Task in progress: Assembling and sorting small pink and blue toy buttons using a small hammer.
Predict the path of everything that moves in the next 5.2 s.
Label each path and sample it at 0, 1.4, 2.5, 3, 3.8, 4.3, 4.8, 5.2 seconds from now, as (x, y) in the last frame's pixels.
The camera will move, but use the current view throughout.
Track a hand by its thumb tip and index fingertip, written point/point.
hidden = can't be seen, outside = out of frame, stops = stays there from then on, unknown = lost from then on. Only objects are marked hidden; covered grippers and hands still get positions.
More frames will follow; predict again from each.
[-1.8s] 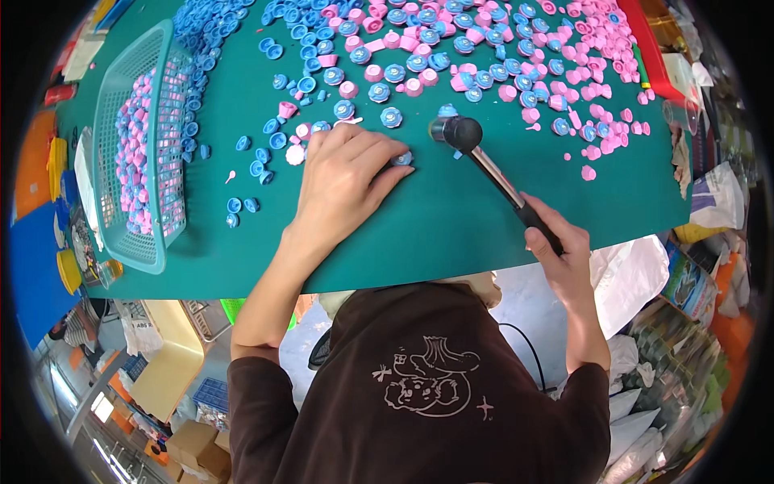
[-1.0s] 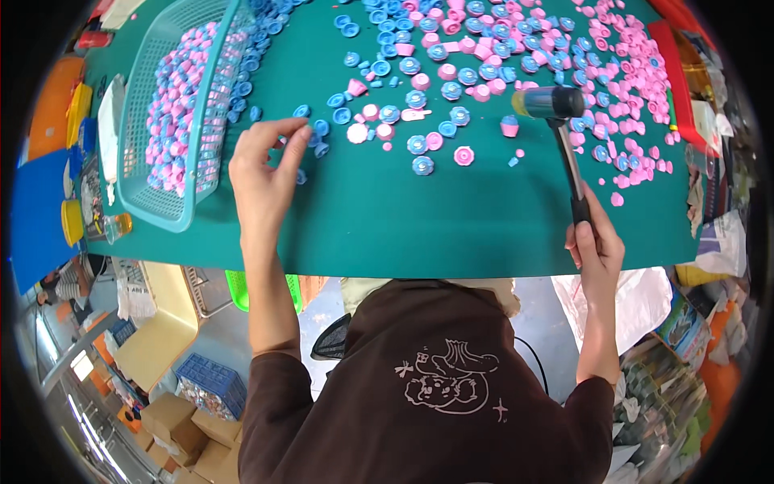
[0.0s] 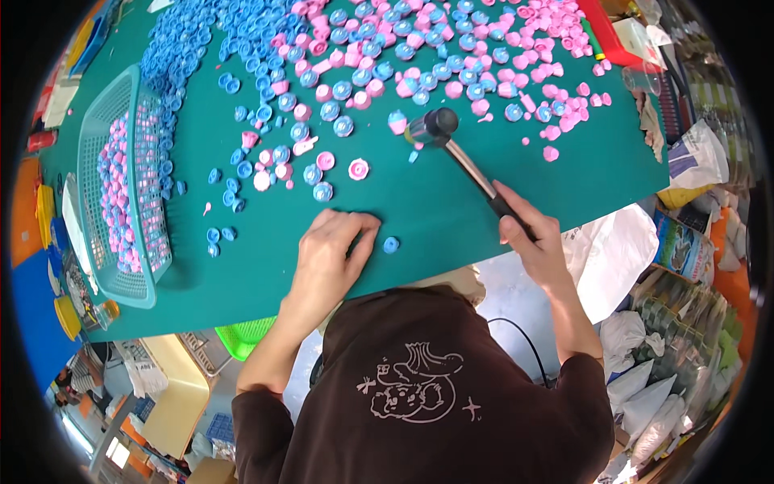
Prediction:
small black-handled mallet: (473, 171) (490, 174) (445, 166) (471, 138) (474, 124) (597, 83) (580, 54) (565, 28)
blue toy button cap: (391, 244) (366, 225) (360, 168) stops
blue toy button cap: hidden hidden hidden hidden (221, 165) (378, 35) (496, 1) outside
left hand: (369, 232)/(371, 224) (363, 232)/(354, 213) (252, 185)/(237, 176) (253, 170)/(246, 160) (221, 172)/(213, 158) (372, 47)/(366, 22) (495, 9)/outside outside
right hand: (500, 218)/(494, 185) (492, 231)/(494, 204) (484, 214)/(478, 175) (498, 193)/(495, 154) (505, 177)/(505, 137) (603, 133)/(607, 108) (593, 103)/(595, 79) (584, 76)/(583, 55)

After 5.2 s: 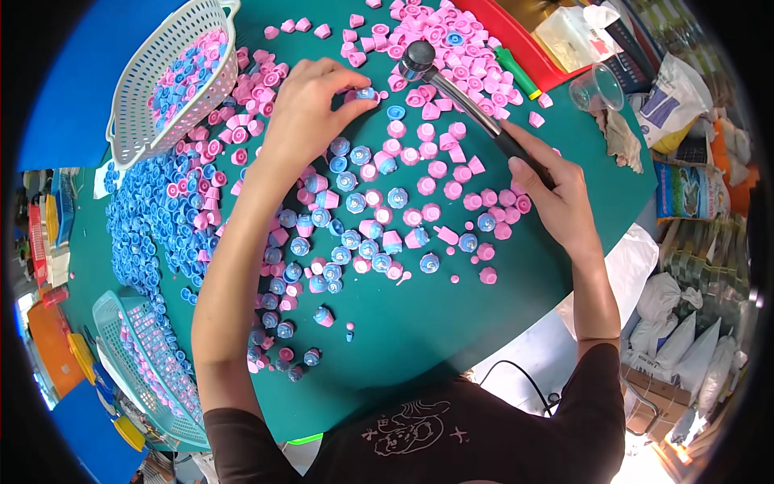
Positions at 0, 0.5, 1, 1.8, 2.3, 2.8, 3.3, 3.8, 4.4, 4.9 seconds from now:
small black-handled mallet: (467, 105) (439, 81) (473, 131) (370, 382) stops
handful of pink and blue toy buttons: hidden hidden hidden hidden hidden (269, 280) (346, 297) (335, 307) (318, 319) (338, 334)
left hand: (368, 102)/(360, 84) (358, 102)/(347, 75) (217, 135)/(214, 118) (206, 419)/(201, 412) (252, 351)/(243, 345) (285, 316)/(278, 301) (290, 315)/(284, 300) (268, 364)/(259, 351) (311, 360)/(296, 350) (294, 350)/(282, 344)
right hand: (510, 162)/(505, 123) (491, 148)/(485, 104) (506, 201)/(500, 151) (384, 360)/(367, 347) (292, 286)/(280, 275) (275, 284)/(260, 268) (321, 299)/(326, 297) (334, 319)/(318, 301) (312, 332)/(305, 314) (334, 345)/(322, 333)

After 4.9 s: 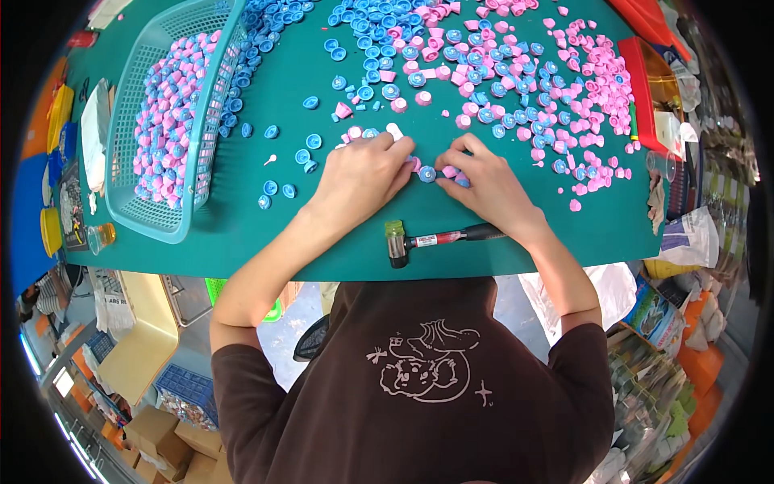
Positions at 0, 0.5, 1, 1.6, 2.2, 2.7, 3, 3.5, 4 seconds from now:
handful of pink and blue toy buttons: hidden hidden hidden hidden hidden (421, 28) (425, 35) (432, 48) (439, 62)
handful of pink and blue toy buttons: hidden hidden hidden (425, 98) (504, 46) (512, 47) hidden hidden hidden
left hand: (406, 163)/(402, 150) (351, 159)/(342, 133) (142, 145)/(130, 145) (399, 102)/(399, 88) (413, 59)/(417, 43) (438, 28)/(440, 26) (452, 57)/(453, 34) (444, 70)/(445, 55) (432, 68)/(436, 49)
right hand: (442, 184)/(440, 167) (428, 183)/(425, 159) (202, 143)/(198, 117) (422, 107)/(419, 96) (474, 43)/(477, 45) (483, 44)/(487, 52) (468, 70)/(476, 59) (451, 35)/(453, 34) (436, 51)/(440, 43)

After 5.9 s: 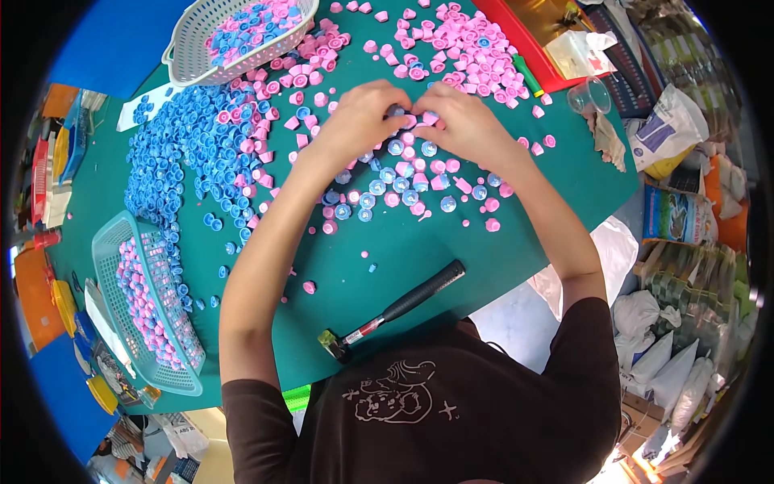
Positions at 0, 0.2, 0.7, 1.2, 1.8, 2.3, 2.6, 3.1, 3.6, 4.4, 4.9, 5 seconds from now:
handful of pink and blue toy buttons: (397, 114) (381, 121) (337, 146) (180, 248) hidden hidden hidden hidden hidden hidden hidden hidden
handful of pink and blue toy buttons: (428, 119) (427, 118) (425, 118) hidden hidden (440, 149) (423, 179) (479, 186) (454, 197) hidden hidden hidden
handful of pink and blue toy buttons: hidden hidden hidden hidden hidden hidden (323, 217) (354, 240) (383, 261) hidden hidden hidden
left hand: (402, 120)/(403, 107) (396, 136)/(395, 121) (335, 134)/(356, 123) (160, 244)/(170, 225) (295, 237)/(289, 224) (369, 220)/(367, 202) (319, 206)/(331, 194) (396, 238)/(389, 223) (374, 227)/(409, 226) (133, 367)/(129, 343) (308, 190)/(304, 178) (335, 181)/(330, 167)
right hand: (419, 130)/(418, 111) (416, 138)/(411, 117) (412, 130)/(406, 118) (409, 187)/(393, 175) (386, 193)/(390, 178) (424, 121)/(415, 144) (413, 191)/(417, 173) (447, 196)/(445, 178) (435, 218)/(443, 186) (157, 367)/(145, 358) (358, 168)/(351, 148) (359, 178)/(348, 152)

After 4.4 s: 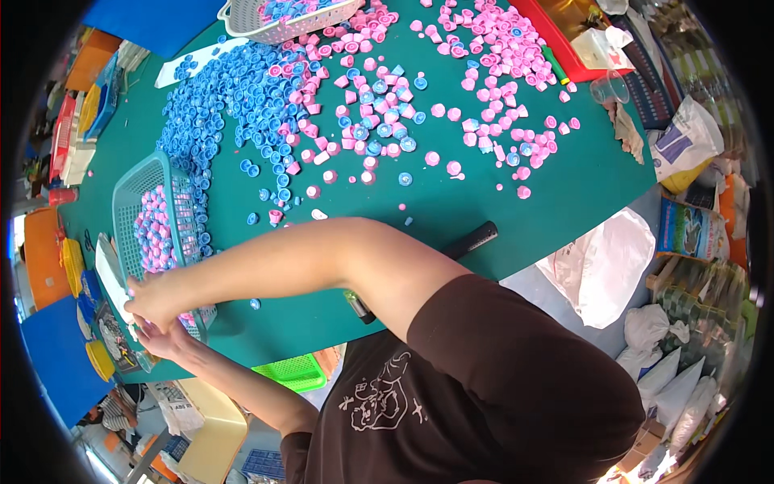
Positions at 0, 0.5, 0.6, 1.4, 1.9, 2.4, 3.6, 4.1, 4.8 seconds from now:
handful of pink and blue toy buttons: hidden hidden hidden hidden (317, 135) hidden (265, 155) hidden hidden
handful of pink and blue toy buttons: hidden hidden hidden hidden (434, 90) (423, 89) (423, 75) (418, 165) hidden
left hand: (136, 328)/(136, 304) (344, 144)/(340, 132) (369, 140)/(366, 125) (364, 151)/(363, 129) (315, 115)/(327, 109) (382, 115)/(366, 98) (279, 142)/(280, 138) (350, 138)/(346, 125) (139, 293)/(135, 293)
right hand: (162, 324)/(150, 315) (392, 128)/(386, 110) (392, 139)/(383, 114) (380, 154)/(375, 130) (417, 79)/(401, 76) (400, 103)/(404, 90) (399, 60)/(392, 63) (418, 177)/(415, 157) (157, 292)/(139, 271)

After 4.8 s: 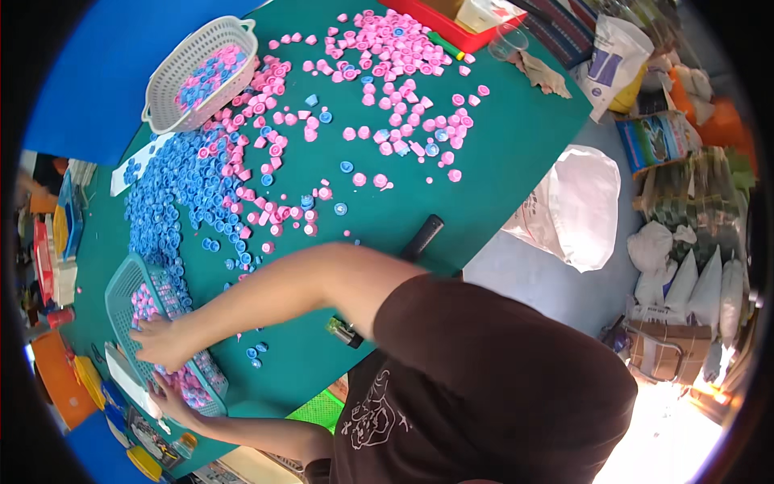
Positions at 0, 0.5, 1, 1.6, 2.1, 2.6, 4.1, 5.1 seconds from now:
handful of pink and blue toy buttons: hidden hidden hidden (365, 133) (265, 212) hidden hidden hidden
handful of pink and blue toy buttons: hidden (442, 147) (453, 95) (411, 150) hidden hidden hidden hidden
left hand: (150, 368)/(147, 371) (368, 167)/(365, 154) (389, 142)/(394, 133) (367, 140)/(368, 125) (235, 198)/(247, 190) (153, 360)/(149, 360) (322, 264)/(285, 235) (285, 216)/(277, 210)
right hand: (165, 361)/(144, 345) (436, 158)/(441, 138) (447, 84)/(435, 94) (411, 163)/(405, 147) (351, 118)/(345, 98) (360, 71)/(359, 52) (335, 246)/(299, 214) (315, 200)/(307, 185)

